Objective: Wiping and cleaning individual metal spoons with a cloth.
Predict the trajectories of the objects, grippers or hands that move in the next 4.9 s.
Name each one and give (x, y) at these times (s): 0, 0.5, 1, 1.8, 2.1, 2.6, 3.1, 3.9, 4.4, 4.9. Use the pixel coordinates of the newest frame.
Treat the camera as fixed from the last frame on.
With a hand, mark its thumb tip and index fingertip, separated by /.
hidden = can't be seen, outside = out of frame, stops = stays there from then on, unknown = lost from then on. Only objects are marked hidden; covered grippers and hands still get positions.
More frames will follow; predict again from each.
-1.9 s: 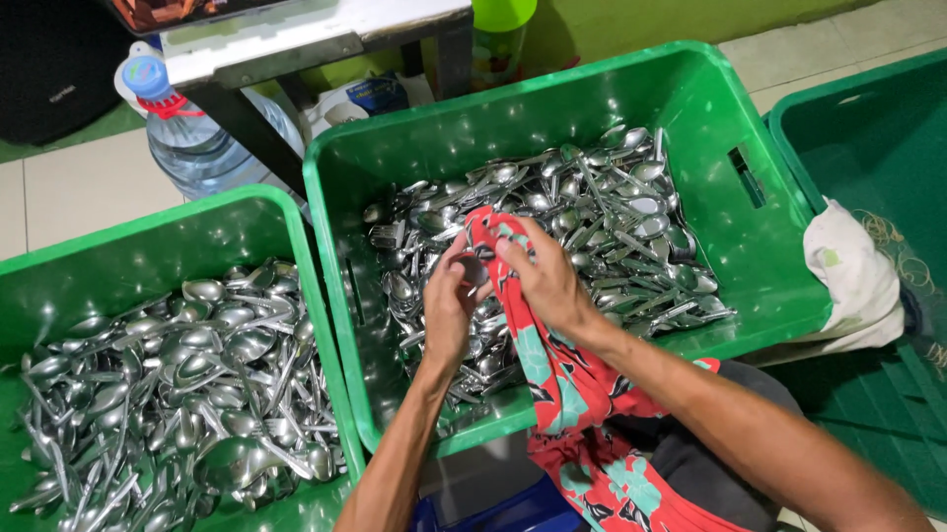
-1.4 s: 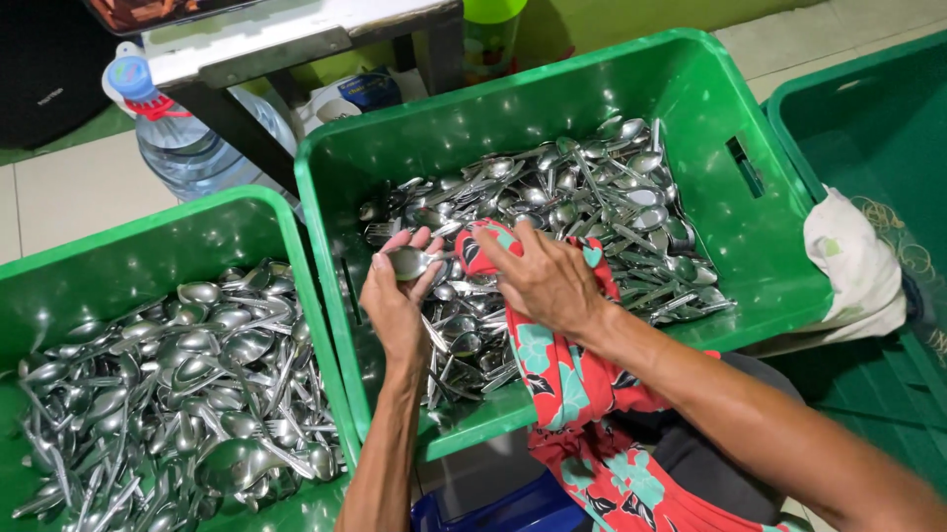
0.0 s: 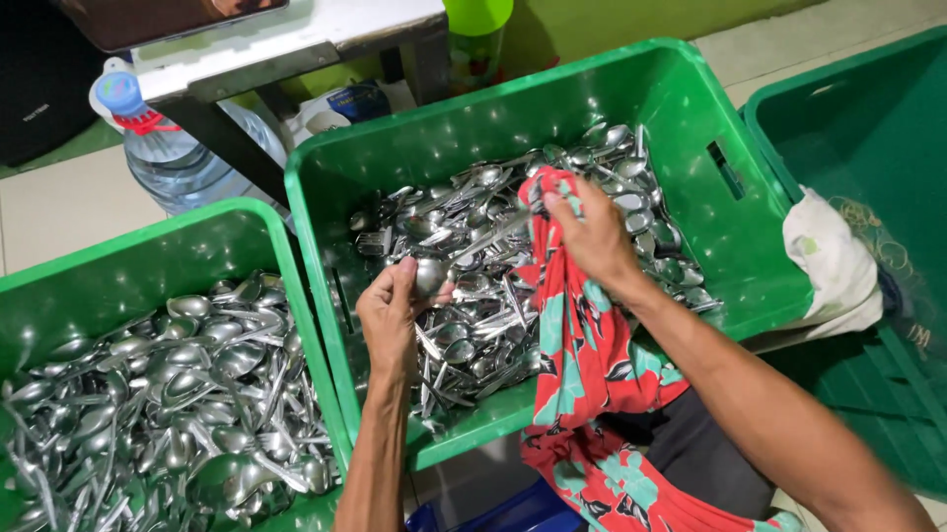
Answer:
red floral cloth: (589, 362) (580, 363) (573, 369) (570, 393) (574, 380) (577, 366) (591, 353) (597, 356) (569, 384) (565, 380)
metal spoon: (456, 259) (487, 244) (491, 239) (478, 234) (494, 265) (423, 218) hidden hidden hidden hidden
metal soup spoon: hidden hidden hidden hidden hidden hidden hidden (363, 274) (445, 239) (475, 261)
left hand: (407, 261)/(426, 276) (486, 260)/(436, 249) (547, 325)/(540, 344) (462, 272)/(484, 291) (465, 274)/(482, 268) (431, 255)/(432, 247) (414, 258)/(408, 251) (385, 282)/(386, 274) (429, 275)/(445, 272) (459, 277)/(477, 286)
right hand: (542, 207)/(544, 193) (535, 200)/(538, 214) (537, 212)/(540, 222) (499, 282)/(486, 240) (517, 226)/(525, 195) (544, 194)/(552, 186) (581, 172)/(597, 183) (578, 182)/(599, 180) (496, 248)/(491, 222) (491, 238)/(495, 217)

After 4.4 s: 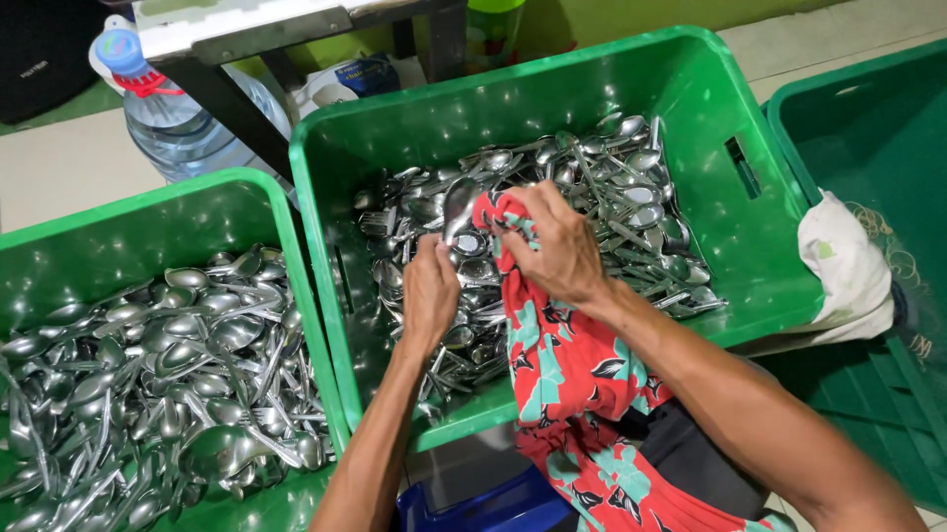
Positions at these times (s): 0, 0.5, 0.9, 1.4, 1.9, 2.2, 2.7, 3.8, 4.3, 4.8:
red floral cloth: (574, 369) (569, 365) (570, 369) (582, 357) (574, 364) (583, 355) (575, 365) (554, 401) (566, 377) (566, 379)
metal soup spoon: (454, 216) (484, 240) (479, 246) (487, 250) (493, 229) (512, 237) (496, 237) (436, 257) (442, 263) (459, 249)
left hand: (437, 252)/(452, 250) (468, 255)/(485, 266) (471, 254)/(485, 265) (445, 244)/(465, 249) (481, 258)/(496, 259) (484, 270)/(497, 269) (466, 235)/(464, 209) (408, 222)/(455, 214) (423, 229)/(429, 243) (420, 228)/(429, 240)
right hand: (507, 228)/(504, 201) (502, 217)/(508, 196) (493, 235)/(489, 213) (533, 197)/(545, 170) (518, 221)/(518, 185) (532, 196)/(542, 177) (499, 214)/(514, 226) (451, 299)/(440, 288) (514, 245)/(520, 254) (500, 239)/(497, 219)

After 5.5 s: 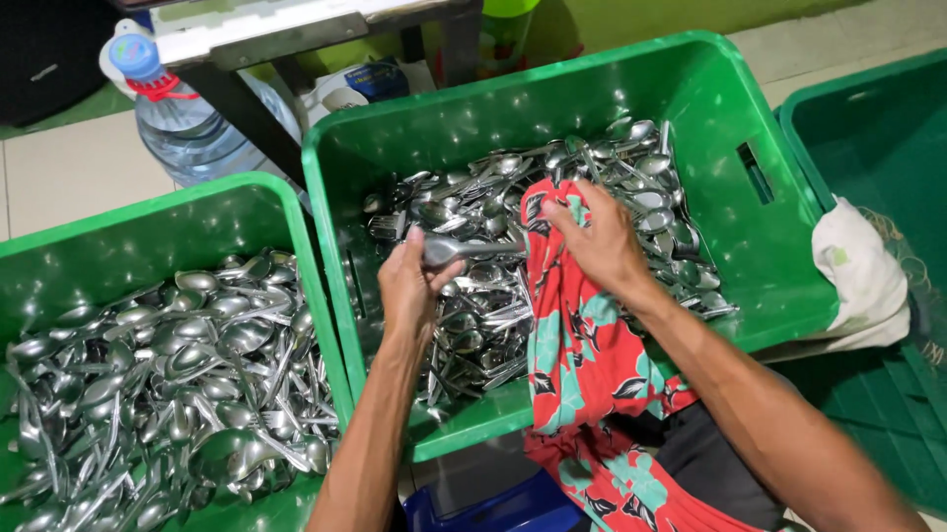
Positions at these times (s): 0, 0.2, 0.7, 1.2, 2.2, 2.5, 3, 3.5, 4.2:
red floral cloth: (592, 362) (584, 387) (574, 404) (592, 369) (596, 354) (604, 348) (601, 349) (599, 348) (606, 358)
metal soup spoon: (466, 248) (463, 254) (440, 252) (463, 280) hidden hidden hidden hidden hidden
metal spoon: hidden hidden hidden hidden hidden hidden hidden (413, 253) (501, 255)
left hand: (410, 233)/(428, 245) (419, 224)/(442, 238) (415, 226)/(448, 211) (471, 243)/(476, 238) (455, 281)/(448, 274) (426, 281)/(421, 278) (423, 283)/(422, 284) (437, 292)/(423, 274) (501, 275)/(479, 302)
right hand: (540, 209)/(555, 210) (495, 281)/(511, 286) (505, 293)/(498, 258) (541, 215)/(538, 193) (568, 218)/(569, 199) (587, 207)/(594, 188) (578, 201)/(586, 189) (570, 201)/(569, 187) (532, 199)/(524, 175)

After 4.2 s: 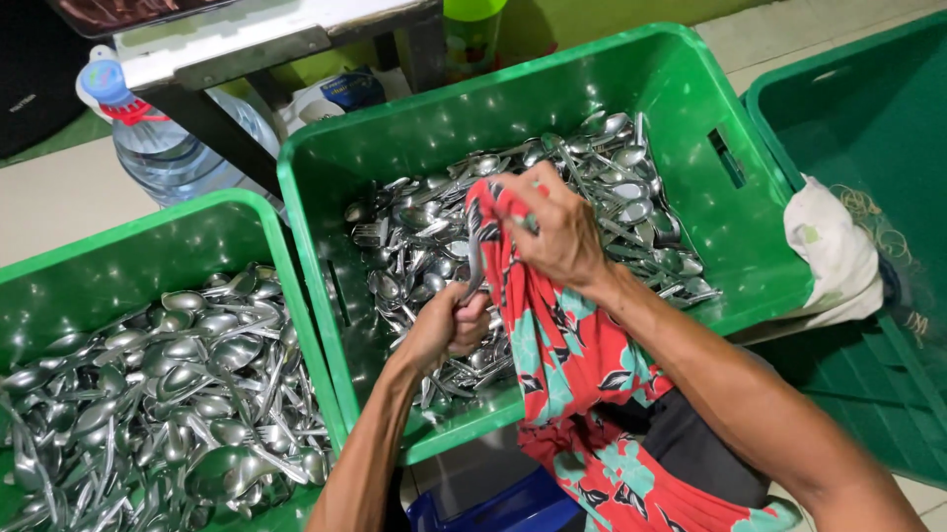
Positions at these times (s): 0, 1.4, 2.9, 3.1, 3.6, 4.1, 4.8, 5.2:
red floral cloth: (580, 362) (559, 376) (586, 364) (578, 371) (575, 379) (573, 384) (574, 383) (572, 372)
metal spoon: (475, 266) (297, 315) hidden hidden hidden hidden hidden hidden
metal soup spoon: hidden hidden (459, 243) (460, 249) (468, 272) (467, 273) (470, 245) (485, 248)
left hand: (477, 286)/(456, 313) (226, 240)/(247, 219) (463, 281)/(456, 288) (462, 288)/(467, 292) (473, 293)/(481, 293) (473, 289)/(480, 297) (463, 283)/(475, 290) (472, 287)/(487, 299)
right hand: (498, 210)/(489, 187) (506, 277)/(522, 284) (535, 226)/(532, 199) (501, 239)/(494, 212) (502, 242)/(499, 228) (502, 262)/(484, 240) (482, 259)/(481, 245) (492, 216)/(495, 210)

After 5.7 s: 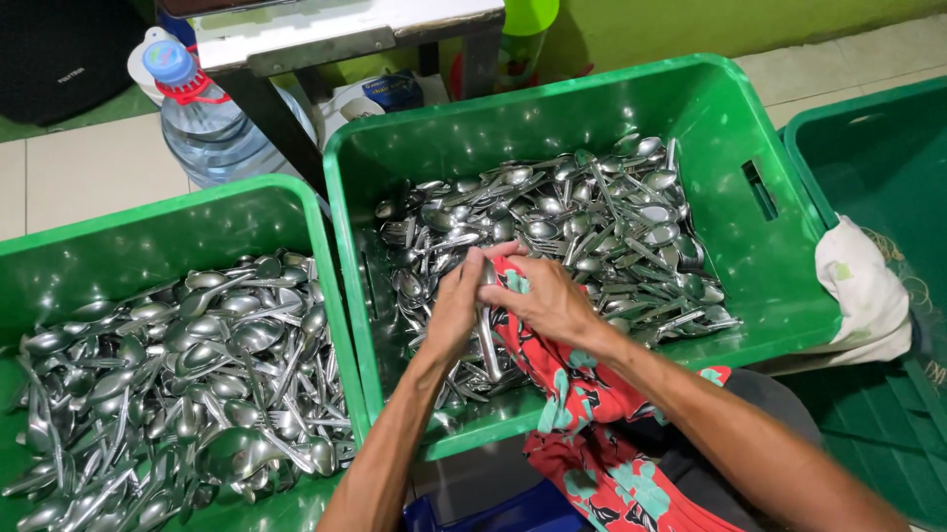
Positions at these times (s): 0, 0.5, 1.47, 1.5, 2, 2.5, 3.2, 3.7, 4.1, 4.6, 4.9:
red floral cloth: (589, 402) (578, 409) (586, 389) (587, 389) (584, 389) (572, 397) (563, 401) (575, 392) (586, 377) (567, 395) (562, 402)
metal soup spoon: (487, 318) (461, 280) (479, 257) (483, 260) (443, 256) (473, 211) (433, 249) (473, 267) (513, 243) (474, 275) (432, 278)
left hand: (481, 249)/(518, 244) (439, 232)/(490, 233) (454, 249)/(468, 254) (463, 253)/(475, 254) (397, 244)/(414, 247) (482, 267)/(499, 282) (430, 249)/(454, 231) (488, 288)/(506, 288) (494, 280)/(508, 248) (459, 250)/(485, 228) (452, 245)/(492, 230)
right hand: (483, 303)/(508, 311) (463, 311)/(457, 290) (535, 232)/(533, 216) (525, 234)/(524, 212) (534, 246)/(515, 212) (516, 259)/(519, 224) (485, 321)/(482, 288) (515, 253)/(505, 221) (536, 214)/(548, 214) (483, 267)/(499, 264) (493, 284)/(477, 245)

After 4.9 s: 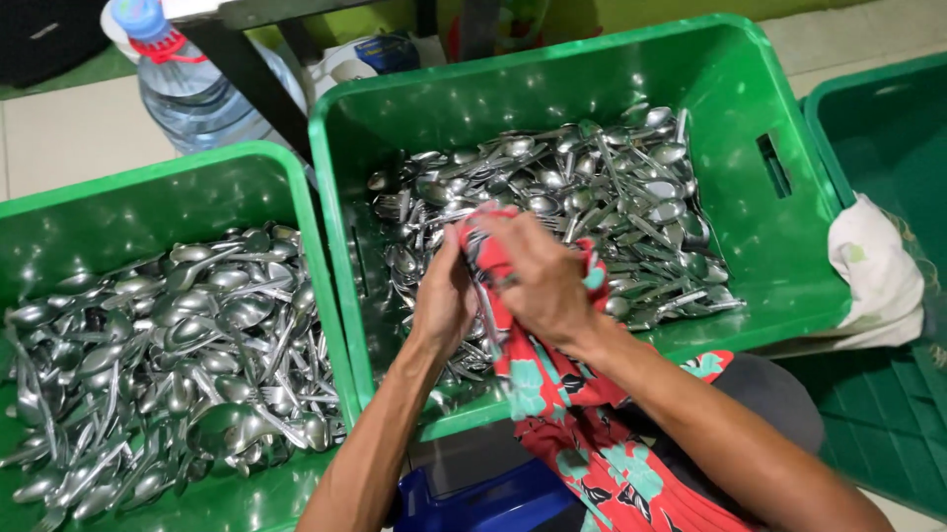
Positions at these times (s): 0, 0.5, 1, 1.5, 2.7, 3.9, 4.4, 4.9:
red floral cloth: (562, 387) (572, 379) (570, 366) (552, 356) (579, 382) (816, 485) (773, 504) (702, 471)
metal soup spoon: (428, 258) (328, 267) hidden hidden hidden hidden hidden hidden
left hand: (450, 223)/(492, 206) (275, 176)/(287, 143) (491, 286)/(492, 285) (469, 274)/(478, 253) (482, 277)/(463, 257) (707, 380)/(664, 345) (433, 471)/(510, 456) unknown
right hand: (493, 265)/(476, 223) (508, 275)/(493, 311) (575, 268)/(536, 196) (518, 307)/(564, 306) (637, 284)/(626, 317) unknown

